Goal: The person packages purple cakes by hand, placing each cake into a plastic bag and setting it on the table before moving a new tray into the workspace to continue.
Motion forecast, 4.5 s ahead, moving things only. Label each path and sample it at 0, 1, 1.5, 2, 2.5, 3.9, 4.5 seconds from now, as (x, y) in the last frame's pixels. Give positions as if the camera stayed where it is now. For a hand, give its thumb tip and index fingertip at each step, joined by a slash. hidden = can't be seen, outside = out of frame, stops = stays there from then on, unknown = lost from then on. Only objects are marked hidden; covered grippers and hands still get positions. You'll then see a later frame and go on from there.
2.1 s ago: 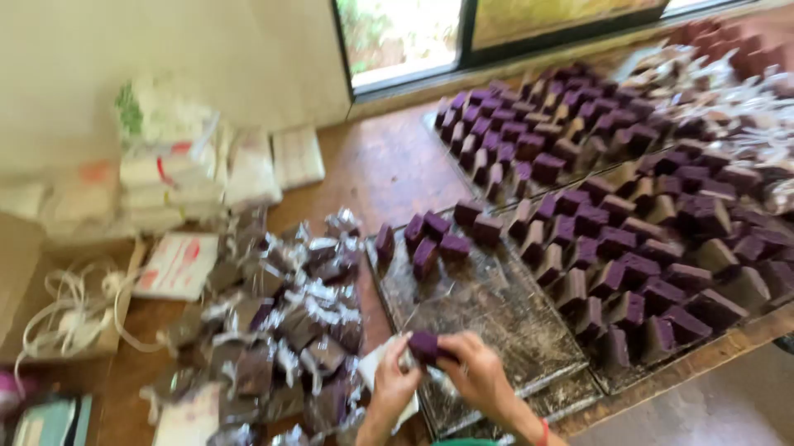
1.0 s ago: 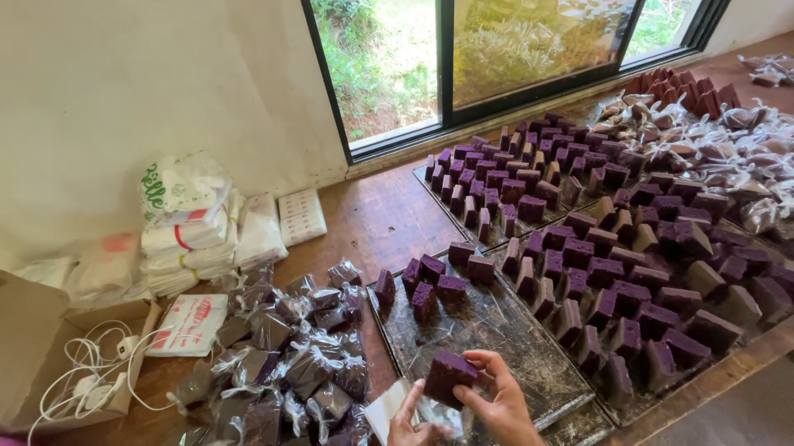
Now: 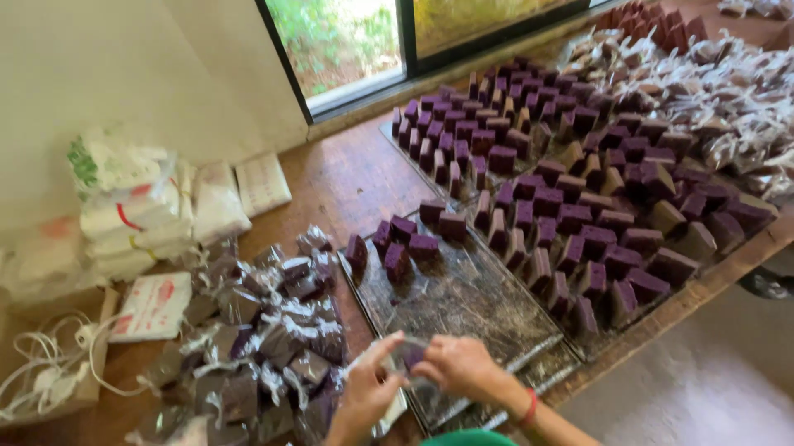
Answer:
purple cake slice: (411, 357) (388, 302) (417, 364) (405, 356) (302, 310) hidden hidden
clear plastic bag: (408, 356) (389, 304) (418, 369) (400, 356) (306, 307) hidden hidden
clear plastic bag: hidden hidden hidden hidden hidden (378, 373) (401, 373)
left hand: (396, 376)/(398, 337) (379, 332)/(382, 333) (402, 351)/(398, 344) (396, 356)/(399, 356) (285, 308)/(286, 307) (353, 344)/(327, 332) (395, 358)/(371, 337)
right hand: (418, 371)/(428, 362) (411, 336)/(412, 334) (410, 335)/(407, 334) (407, 354)/(399, 340) (421, 360)/(412, 339) (385, 365)/(387, 337) (412, 326)/(407, 321)

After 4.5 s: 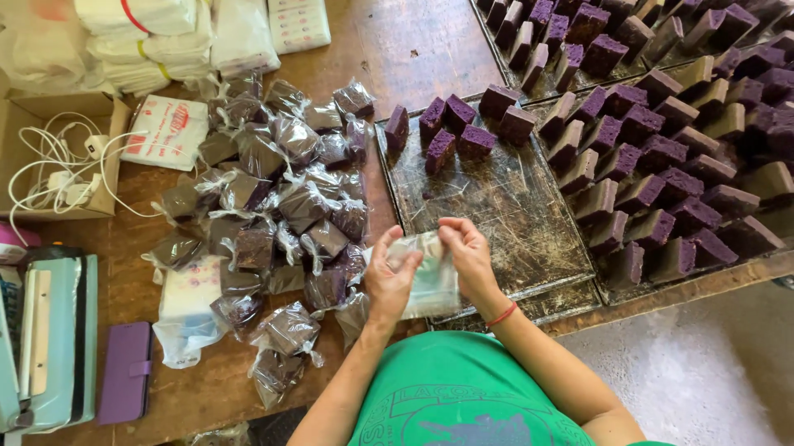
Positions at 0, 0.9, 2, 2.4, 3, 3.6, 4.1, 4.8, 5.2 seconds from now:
clear plastic bag: (422, 270) (419, 243) (414, 264) (434, 253) (444, 250) (420, 274) (422, 280) (420, 234) (412, 244)
left hand: (420, 255)/(399, 229) (406, 201)/(422, 197) (404, 206)/(393, 203) (407, 214)/(408, 205) (414, 217)/(416, 219) (411, 226)/(419, 230) (406, 230)/(410, 238) (429, 251)/(437, 249) (401, 249)/(415, 230)
right hand: (444, 228)/(440, 222) (384, 252)/(407, 261) (425, 213)/(423, 225) (442, 209)/(443, 224) (445, 207)/(458, 228) (415, 239)/(428, 226) (431, 227)/(428, 227) (447, 213)/(461, 209) (470, 156)/(480, 126)

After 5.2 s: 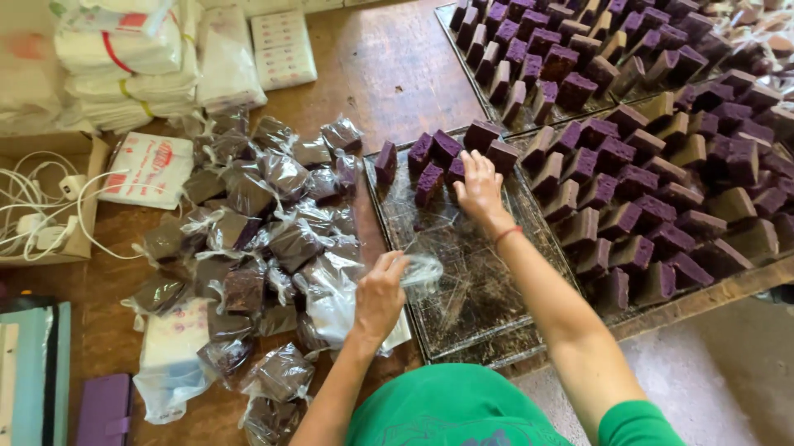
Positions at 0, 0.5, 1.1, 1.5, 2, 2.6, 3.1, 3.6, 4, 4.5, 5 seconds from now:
purple cake slice: (458, 170) (420, 211) (428, 257) (425, 269) (437, 245) (424, 312) (411, 295) (408, 302) (368, 212) (311, 83) (311, 83)
clear plastic bag: (403, 273) (401, 269) (402, 305) (421, 261) (435, 240) (420, 310) (398, 287) (405, 297) (368, 211) (314, 83) (314, 83)
clear plastic bag: hidden hidden hidden hidden hidden hidden hidden hidden hidden (414, 296) (429, 312)
left hand: (392, 278)/(406, 259) (408, 244)/(404, 218) (416, 263)/(429, 229) (404, 261)/(401, 243) (410, 285)/(408, 285) (400, 285)/(406, 288) (397, 275)/(395, 267) (401, 284)/(396, 286) (317, 217)/(314, 215) (431, 274)/(412, 241) (432, 282)/(416, 245)
right hand: (455, 182)/(463, 153) (433, 227)/(447, 187) (428, 268)/(420, 246) (447, 265)/(452, 256) (472, 267)/(465, 271) (414, 287)/(413, 284) (409, 277)/(404, 280) (414, 302)/(414, 299) (417, 309)/(415, 278) (418, 297)/(418, 277) (429, 287)/(427, 282)

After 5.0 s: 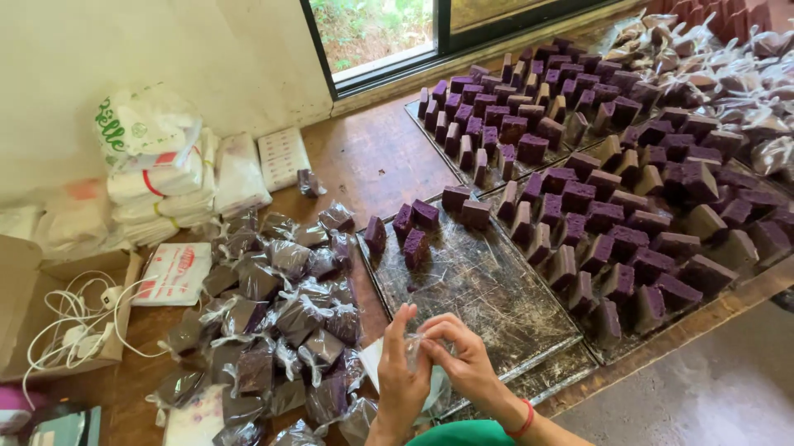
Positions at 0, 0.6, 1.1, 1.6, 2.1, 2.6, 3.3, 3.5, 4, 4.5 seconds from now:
purple cake slice: (414, 248) (414, 248) (414, 248) (414, 248) (414, 248) (414, 248) (402, 273) (413, 296) (405, 306) (400, 306)
clear plastic bag: (428, 372) (439, 370) (445, 370) (437, 386) (410, 326) (347, 355) (394, 329) (403, 329) (396, 345) (396, 328)
left hand: (425, 341)/(404, 307) (419, 344)/(411, 317) (427, 334)/(420, 318) (412, 350)/(421, 353) (392, 333)/(401, 319) (369, 344)/(371, 324) (400, 302)/(385, 273) (401, 309)/(393, 274) (396, 319)/(396, 278) (394, 313)/(387, 277)
right hand: (424, 347)/(422, 342) (457, 301)/(449, 308) (430, 342)/(432, 317) (426, 347)/(430, 344) (429, 327)/(436, 327) (407, 323)/(402, 310) (413, 284)/(419, 262) (413, 307)/(412, 280) (426, 315)/(407, 305) (422, 336)/(421, 323)

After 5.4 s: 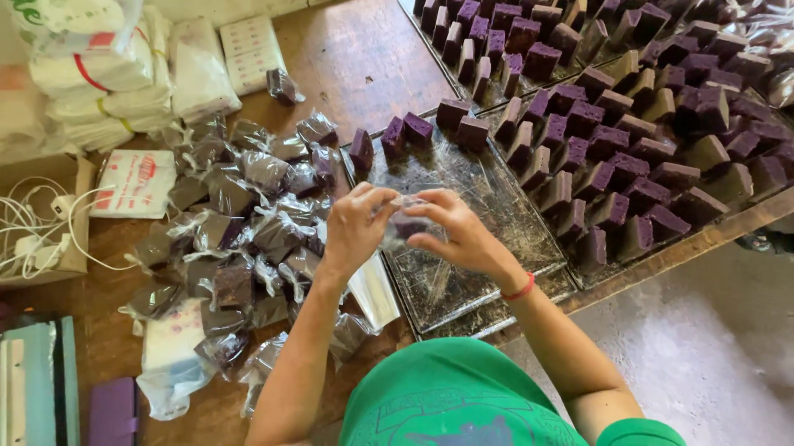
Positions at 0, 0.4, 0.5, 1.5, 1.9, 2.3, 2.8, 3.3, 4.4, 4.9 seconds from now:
purple cake slice: (409, 224) (401, 243) (398, 250) (408, 271) (424, 298) (409, 280) (393, 270) (146, 249) stops
clear plastic bag: (407, 223) (398, 237) (399, 243) (405, 273) (413, 300) (406, 274) (395, 266) (146, 247) stops
left hand: (397, 202)/(395, 197) (402, 215)/(405, 205) (405, 217)/(409, 208) (376, 248)/(375, 243) (405, 273)/(410, 280) (403, 257)/(401, 252) (378, 256)/(378, 259) (319, 245)/(288, 228) (391, 234)/(389, 233) (395, 236)/(398, 231)
right hand: (411, 244)/(405, 214) (391, 265)/(393, 235) (393, 277)/(409, 257) (426, 256)/(430, 253) (408, 262)/(407, 259) (413, 256)/(407, 257) (408, 267)/(411, 266) (399, 264)/(392, 255) (430, 231)/(411, 226) (434, 230)/(424, 238)

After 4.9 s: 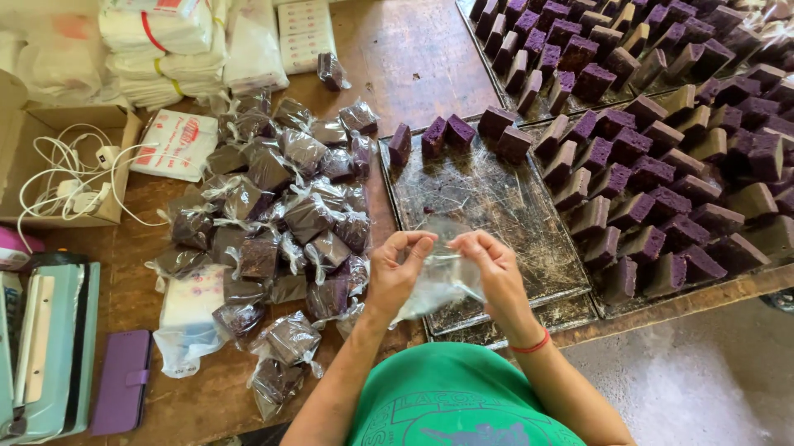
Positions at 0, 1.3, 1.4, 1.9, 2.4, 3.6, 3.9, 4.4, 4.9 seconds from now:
purple cake slice: (399, 145) (399, 145) (399, 145) (396, 156) (439, 247) (464, 270) (419, 219) (437, 285) (431, 267)
clear plastic bag: (437, 275) (399, 253) (388, 254) (390, 267) (419, 279) (457, 289) (415, 237) (440, 280) (431, 265)
left hand: (429, 243)/(431, 239) (393, 261)/(399, 239) (371, 261)/(380, 238) (378, 264)/(382, 246) (422, 256)/(429, 222) (422, 267)/(420, 274) (407, 222)/(402, 228) (431, 255)/(432, 247) (426, 250)/(430, 248)
right hand: (467, 243)/(457, 250) (414, 236)/(416, 220) (404, 241)/(404, 224) (407, 164)/(405, 146) (433, 254)/(436, 238) (482, 254)/(481, 256) (437, 256)/(434, 250) (445, 247)/(440, 249) (438, 255)/(436, 243)

